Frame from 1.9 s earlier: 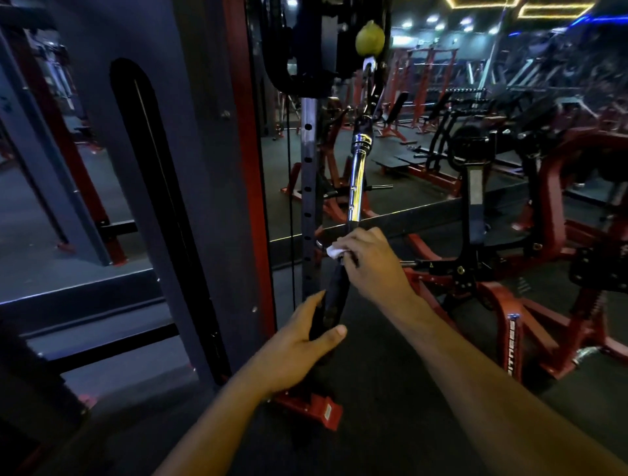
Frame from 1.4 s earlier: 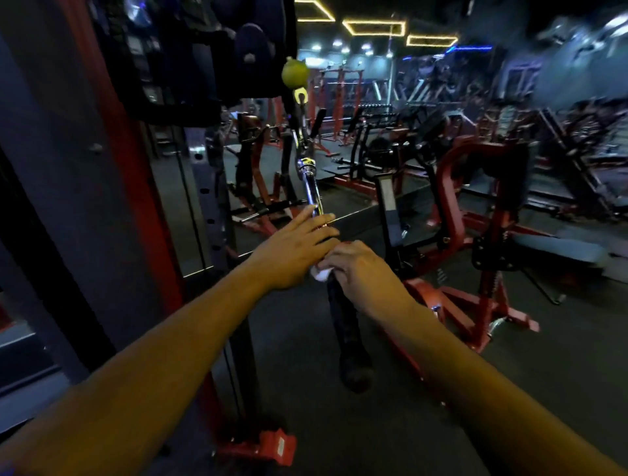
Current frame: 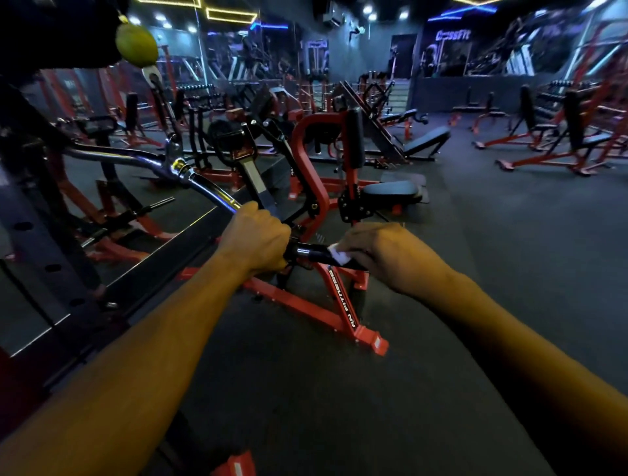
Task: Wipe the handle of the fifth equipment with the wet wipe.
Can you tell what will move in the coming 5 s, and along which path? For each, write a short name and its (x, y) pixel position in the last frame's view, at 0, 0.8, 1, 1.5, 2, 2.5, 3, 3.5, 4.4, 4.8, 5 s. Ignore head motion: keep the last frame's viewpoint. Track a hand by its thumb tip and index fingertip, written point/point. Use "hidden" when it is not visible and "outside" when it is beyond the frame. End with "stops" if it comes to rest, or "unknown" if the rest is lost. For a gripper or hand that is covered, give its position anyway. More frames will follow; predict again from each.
white wet wipe: (339, 254) (366, 257) (332, 253) (376, 259) (346, 256) (387, 268) (432, 267) (412, 268) (405, 313) (402, 287) (421, 316)
chrome cable curl bar with black grips: (177, 168) (177, 168) (172, 171) (171, 173) (165, 178) (169, 174) (172, 174) (169, 175) (165, 176) (165, 177) (159, 177)
left hand: (285, 251)/(271, 246) (288, 255)/(273, 249) (287, 254)/(269, 248) (294, 258)/(273, 253) (291, 262)/(276, 253) (296, 262)/(274, 253) (298, 260)/(280, 249) (294, 260)/(273, 252) (292, 257)/(272, 253) (286, 262)/(267, 257) (281, 262)/(264, 259)
right hand: (349, 254)/(340, 252) (373, 263)/(369, 262) (342, 271)/(328, 253) (379, 269)/(370, 259) (348, 255)/(346, 256) (402, 268)/(388, 268) (436, 281)/(431, 266) (432, 281)/(414, 259) (408, 275)/(383, 291) (408, 298)/(396, 288) (433, 319)/(407, 301)

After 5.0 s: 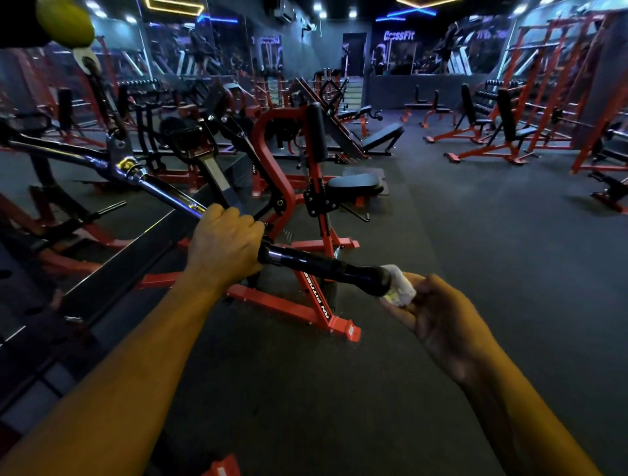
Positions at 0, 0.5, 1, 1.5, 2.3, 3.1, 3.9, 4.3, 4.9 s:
white wet wipe: (397, 286) (317, 246) (337, 274) (291, 257) (287, 255) (372, 297) (411, 263) (406, 230) (405, 251)
chrome cable curl bar with black grips: (126, 168) (131, 167) (137, 165) (132, 166) (134, 163) (142, 159) (153, 151) (152, 151) (176, 152)
left hand: (260, 251)/(243, 247) (264, 241)/(245, 243) (263, 239)/(247, 242) (262, 241)/(242, 245) (256, 241)/(245, 243) (256, 243)/(245, 238) (252, 244)/(249, 226) (235, 261)/(247, 211) (270, 263)/(261, 241)
right hand: (408, 287)/(384, 275) (320, 244)/(302, 241) (354, 274)/(327, 266) (308, 253)/(290, 255) (300, 270)/(284, 259) (375, 303)/(366, 289) (411, 280)/(406, 264) (411, 242)/(409, 232) (412, 259)/(405, 249)

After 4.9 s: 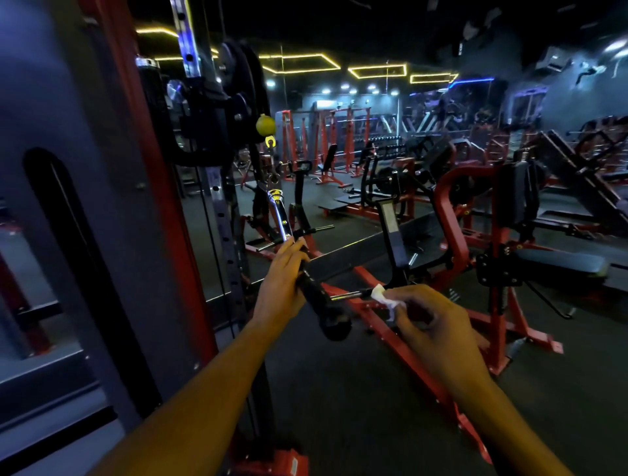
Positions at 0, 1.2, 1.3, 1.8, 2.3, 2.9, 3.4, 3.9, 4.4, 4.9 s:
white wet wipe: (386, 298) (369, 253) (372, 241) (355, 214) (318, 202) (307, 212) (305, 210) (324, 212) (303, 217) (315, 216)
chrome cable curl bar with black grips: (275, 195) (251, 204) (250, 204) (239, 209) (222, 211) stops
left hand: (310, 274)/(311, 258) (309, 228)/(305, 201) (309, 219)/(307, 191) (296, 209)/(289, 200) (281, 210)/(275, 207) (283, 215)/(274, 212) (279, 218)/(270, 214) (276, 217)/(267, 216) stops
right hand: (393, 309)/(383, 296) (378, 258)/(368, 250) (380, 247)/(371, 239) (358, 217)/(350, 208) (316, 206)/(313, 201) (309, 215)/(302, 207) (306, 210)/(300, 205) (327, 216)/(324, 207) (309, 223)/(301, 215) (315, 224)/(314, 213)

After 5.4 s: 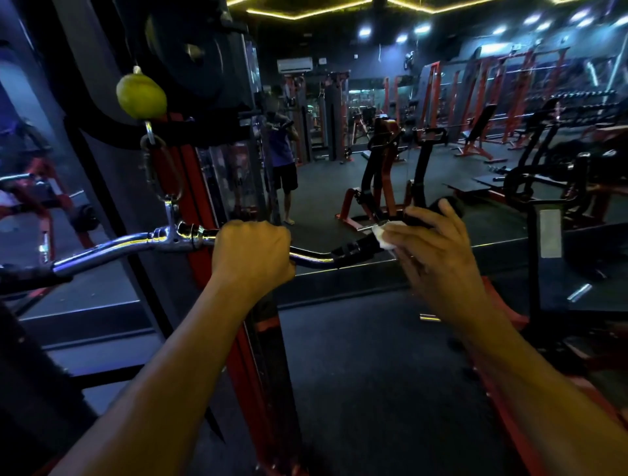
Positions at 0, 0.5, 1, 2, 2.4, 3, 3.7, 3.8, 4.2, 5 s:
white wet wipe: (387, 236) (360, 265) (379, 290) (379, 321) (395, 324) (356, 303) (392, 295) (396, 293) (415, 293) (408, 281)
chrome cable curl bar with black grips: (177, 238) (171, 236) (166, 232) (160, 230) (160, 229) (155, 231) (161, 232) (159, 232) (158, 231) (154, 235)
left hand: (288, 249)/(274, 250) (286, 264)/(268, 260) (272, 274)/(258, 267) (315, 310)/(297, 311) (310, 309)/(293, 309) (311, 302)/(294, 302) (315, 298)/(299, 303) (316, 297)/(300, 300) (316, 296)/(298, 301) (311, 309)/(302, 303)
right hand: (394, 250)/(389, 231) (369, 271)/(346, 260) (375, 293)/(364, 285) (364, 315)/(362, 312) (395, 331)/(382, 313) (374, 317)/(364, 302) (396, 299)/(393, 297) (401, 302)/(395, 292) (417, 287)/(407, 301) (415, 280)/(402, 285)

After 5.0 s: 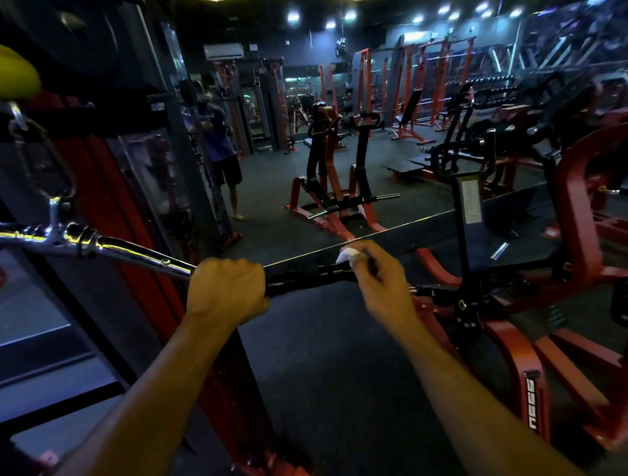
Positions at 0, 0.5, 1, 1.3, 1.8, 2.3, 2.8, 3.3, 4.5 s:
white wet wipe: (347, 255) (383, 261) (367, 281) (375, 276) (349, 288) (354, 310) (382, 293) (299, 287) (304, 245)
chrome cable curl bar with black grips: (59, 240) (76, 236) (70, 237) (68, 234) (61, 233) (58, 233) (59, 235) (64, 232) (39, 228)
left hand: (257, 297)/(246, 292) (273, 282)/(260, 288) (269, 289)/(251, 297) (250, 297)/(240, 299) (247, 302)/(230, 305) (254, 302)/(234, 312) (260, 289)/(240, 295) (262, 293)/(241, 296) (201, 266)/(181, 262)
right hand: (353, 254)/(342, 260) (383, 265)/(374, 246) (376, 280)/(359, 268) (378, 271)/(364, 261) (368, 296)/(344, 292) (363, 297)/(342, 300) (393, 290)/(378, 286) (311, 305)/(295, 284) (328, 262)/(308, 247)

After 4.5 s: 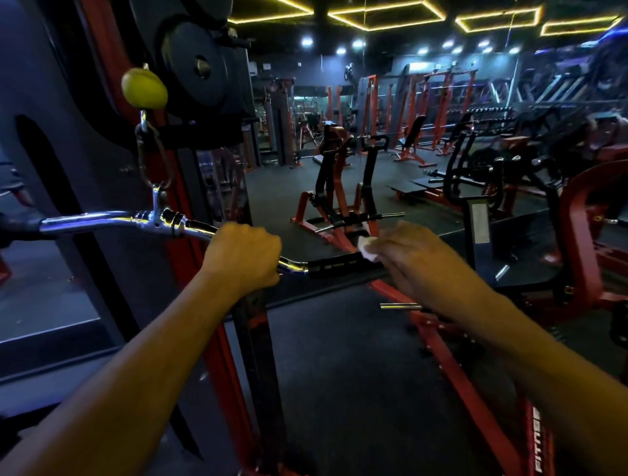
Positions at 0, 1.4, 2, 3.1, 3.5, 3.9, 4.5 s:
white wet wipe: (368, 248) (403, 248) (398, 256) (418, 259) (438, 250) (499, 244) (505, 247)
chrome cable curl bar with black grips: (160, 222) (202, 228) (203, 228) (199, 228) (200, 228) (203, 223) (239, 221)
left hand: (277, 262)/(263, 258) (318, 249)/(303, 252) (320, 249)/(305, 242) (316, 250)/(303, 247) (316, 249)/(304, 252) (321, 248)/(316, 233) (364, 257)/(367, 214)
right hand: (387, 263)/(373, 250) (404, 253)/(397, 244) (387, 258)/(384, 253) (427, 251)/(426, 247) (436, 252)/(426, 247) (511, 242)/(508, 228) (515, 242)/(511, 238)

